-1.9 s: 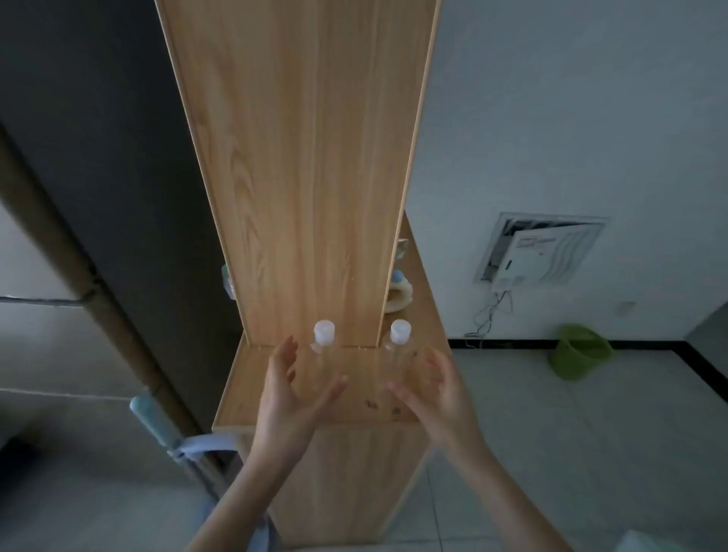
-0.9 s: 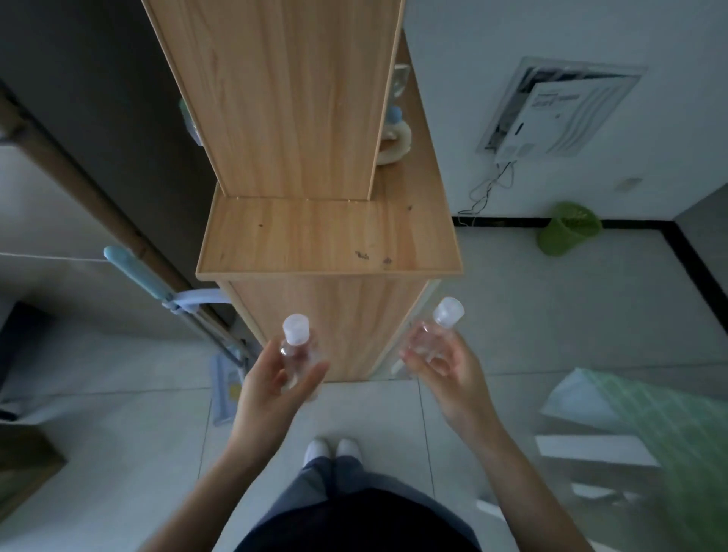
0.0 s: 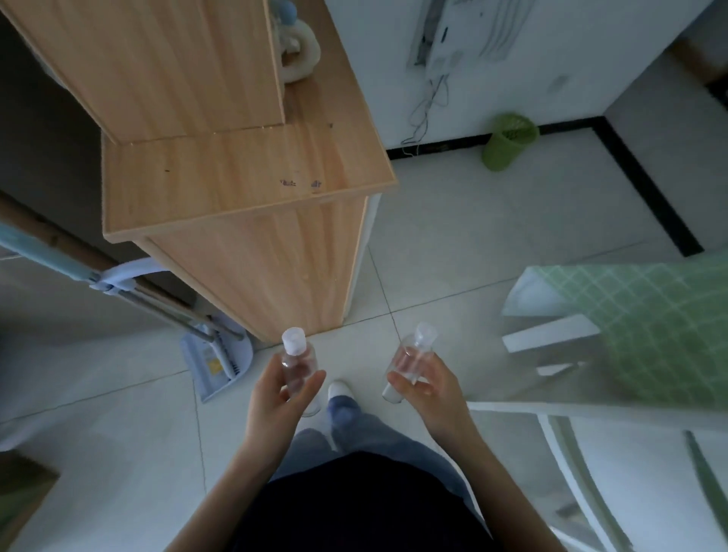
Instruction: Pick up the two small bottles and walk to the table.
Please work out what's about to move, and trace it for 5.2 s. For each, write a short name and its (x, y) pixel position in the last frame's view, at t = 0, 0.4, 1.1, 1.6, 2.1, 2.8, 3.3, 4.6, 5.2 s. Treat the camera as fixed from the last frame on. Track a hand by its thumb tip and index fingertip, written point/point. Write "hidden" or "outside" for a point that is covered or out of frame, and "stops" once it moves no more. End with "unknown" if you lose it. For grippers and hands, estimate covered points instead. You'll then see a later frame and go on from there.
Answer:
small clear plastic bottle: (300, 374) (317, 450) outside outside outside outside outside outside outside
small clear plastic bottle: (407, 368) (416, 505) outside outside outside outside outside outside outside
small white bottle cap: (293, 340) (332, 422) outside outside outside outside outside outside outside
small white bottle cap: (425, 335) (455, 494) outside outside outside outside outside outside outside
left hand: (320, 374)/(312, 364) (334, 456)/(331, 443) outside outside outside outside outside outside outside
right hand: (387, 376)/(399, 364) (394, 498)/(408, 482) outside outside outside outside outside outside outside

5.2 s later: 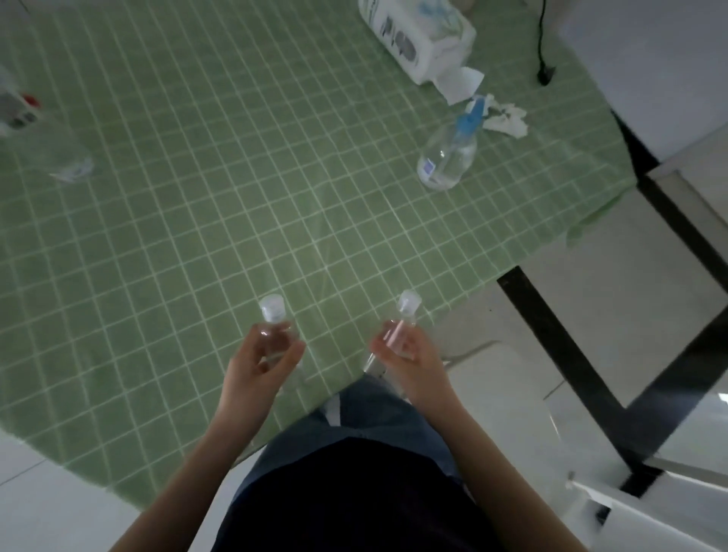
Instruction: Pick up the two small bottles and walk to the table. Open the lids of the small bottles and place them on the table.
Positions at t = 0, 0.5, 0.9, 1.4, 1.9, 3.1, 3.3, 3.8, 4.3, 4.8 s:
small clear plastic bottle: (280, 346) (368, 277) (409, 251) (360, 214) (357, 211) stops
small clear plastic bottle: (389, 343) (455, 231) (496, 190) (442, 172) (423, 203) (447, 272) stops
small white bottle cap: (272, 307) (366, 243) (406, 222) (356, 188) stops
small white bottle cap: (409, 302) (452, 200) (477, 167) (428, 145) (415, 179) (458, 254) (462, 253) (461, 252) (452, 249) (460, 251)
left hand: (300, 345)/(295, 330) (382, 277)/(375, 270) (414, 250)/(404, 234) (369, 210)/(350, 194) (379, 215)/(345, 198) (443, 266)/(405, 246) (442, 267)/(404, 244) (441, 269)/(403, 242) (436, 272)/(401, 249) (438, 274)/(404, 249)
right hand: (369, 343)/(373, 340) (423, 251)/(427, 238) (458, 219)/(443, 205) (402, 194)/(398, 174) (396, 217)/(384, 197) (431, 234)/(432, 239) (441, 235)/(435, 238) (446, 242)/(426, 233) (428, 247)/(415, 235) (441, 249)/(418, 237)

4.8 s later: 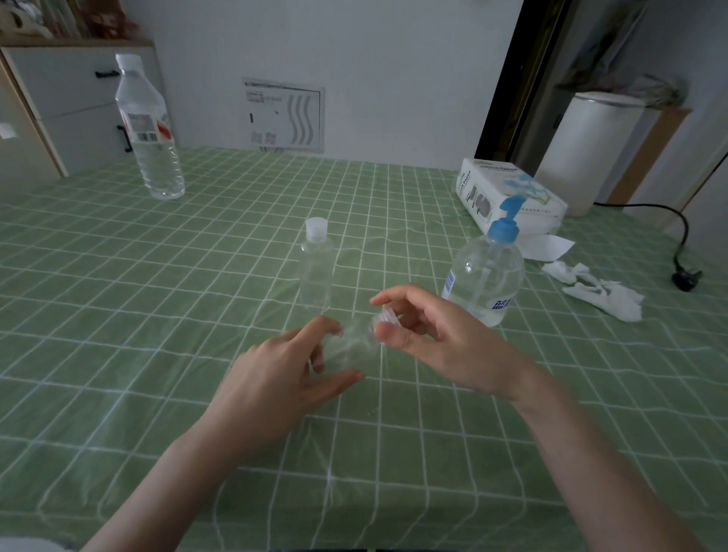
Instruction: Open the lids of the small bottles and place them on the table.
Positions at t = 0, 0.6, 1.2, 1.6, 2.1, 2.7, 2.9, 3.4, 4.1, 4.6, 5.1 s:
small clear plastic bottle: (315, 271) (315, 271) (315, 271) (315, 271) (315, 271) (336, 278) (354, 326) (347, 353) (341, 358) (338, 356) (307, 317)
small clear plastic bottle: (348, 345) (347, 300) (380, 248) (382, 251) stops
small white bottle cap: (316, 229) (316, 229) (316, 229) (316, 229) (316, 229) (345, 240) (391, 291) (389, 327) (382, 333) (382, 335) (394, 304)
small white bottle cap: (386, 320) (421, 292) (402, 298) (397, 301) (395, 302) (395, 302) hidden hidden hidden hidden hidden
left hand: (360, 380)/(344, 333) (362, 320)/(349, 316) (391, 263)/(373, 242) (396, 270)/(372, 248) (330, 292)/(311, 284) (359, 290)/(343, 275) (373, 347)/(358, 319) (369, 381)/(351, 358) (355, 385)/(338, 349) (350, 384)/(336, 347) (336, 338)/(323, 324)
right hand: (375, 327)/(364, 314) (402, 298)/(404, 284) (394, 300)/(402, 286) (392, 301)/(401, 280) (394, 316)/(407, 290) (390, 295)/(389, 298) (379, 301)/(370, 287) (369, 337)/(364, 327) (362, 335)/(365, 330) (359, 349)/(354, 318) (369, 311)/(383, 295)

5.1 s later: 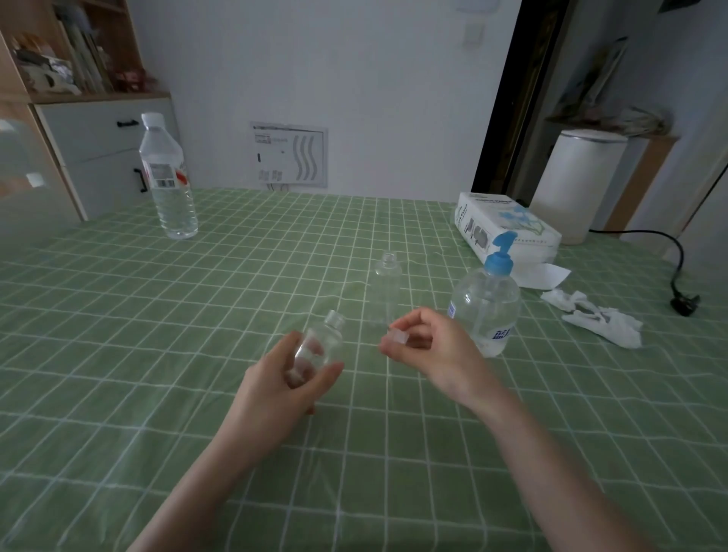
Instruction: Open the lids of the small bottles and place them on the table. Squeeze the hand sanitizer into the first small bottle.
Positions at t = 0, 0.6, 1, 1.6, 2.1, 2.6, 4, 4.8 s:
small clear plastic bottle: (315, 352) (309, 342) (312, 343) (443, 295) (472, 276) (469, 268) (469, 277) (467, 277)
small white bottle cap: (397, 337) (360, 346) (361, 354) (365, 351) stops
left hand: (344, 372)/(330, 358) (335, 361)/(328, 351) (336, 363)/(331, 351) (448, 303)/(437, 305) (486, 280)/(472, 277) (488, 268)/(480, 269) (488, 278)/(483, 274) (488, 279)/(480, 274)
right hand: (374, 344)/(387, 329) (348, 345)/(358, 338) (349, 357)/(358, 340) (506, 296)/(503, 293) (515, 222)/(503, 230) (470, 203)/(462, 238) (460, 225)/(455, 255) (461, 225)/(460, 251)

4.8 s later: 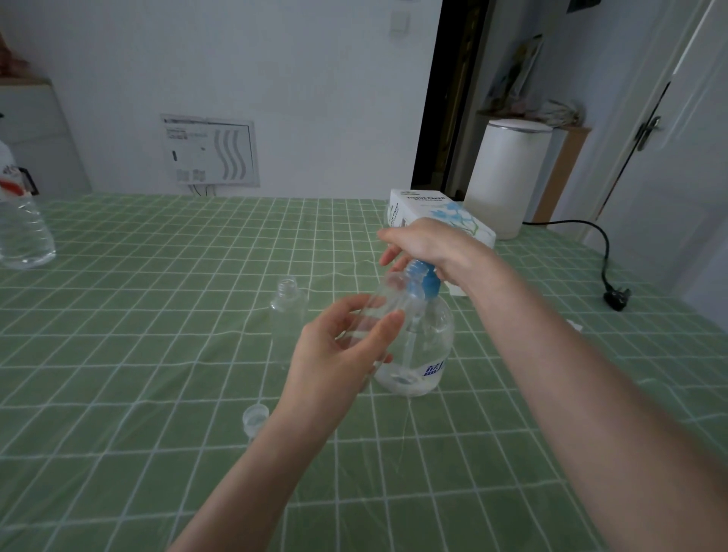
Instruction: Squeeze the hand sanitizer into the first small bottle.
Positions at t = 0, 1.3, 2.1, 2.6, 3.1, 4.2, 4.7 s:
right hand: (380, 234)/(381, 266) (381, 263)/(378, 267) (380, 262)/(378, 267) (373, 256)/(380, 255) (378, 247)/(383, 250) (378, 254)/(381, 259) (381, 245)/(382, 249)

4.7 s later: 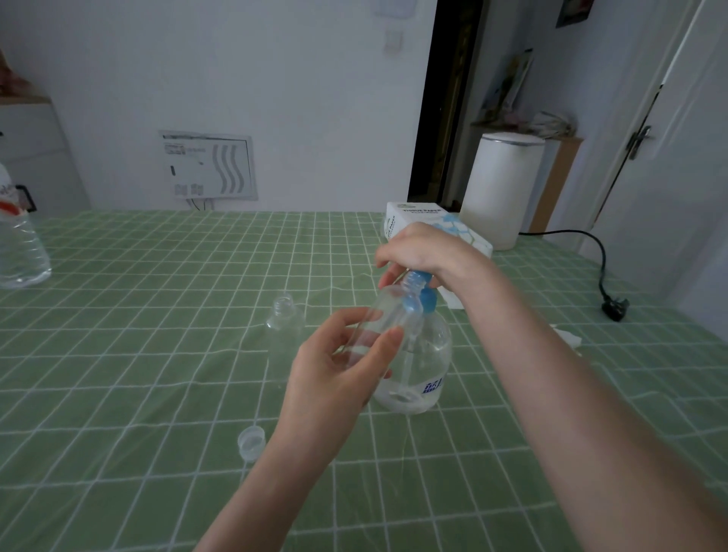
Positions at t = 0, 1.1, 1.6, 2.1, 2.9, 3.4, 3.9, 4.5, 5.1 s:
right hand: (378, 260)/(378, 264) (372, 269)/(371, 280) (374, 263)/(372, 266) (373, 272)/(377, 272) (375, 275)/(380, 273) (377, 267)/(379, 267) (376, 261)/(373, 269) (378, 274)/(381, 274) (381, 268)/(383, 273)

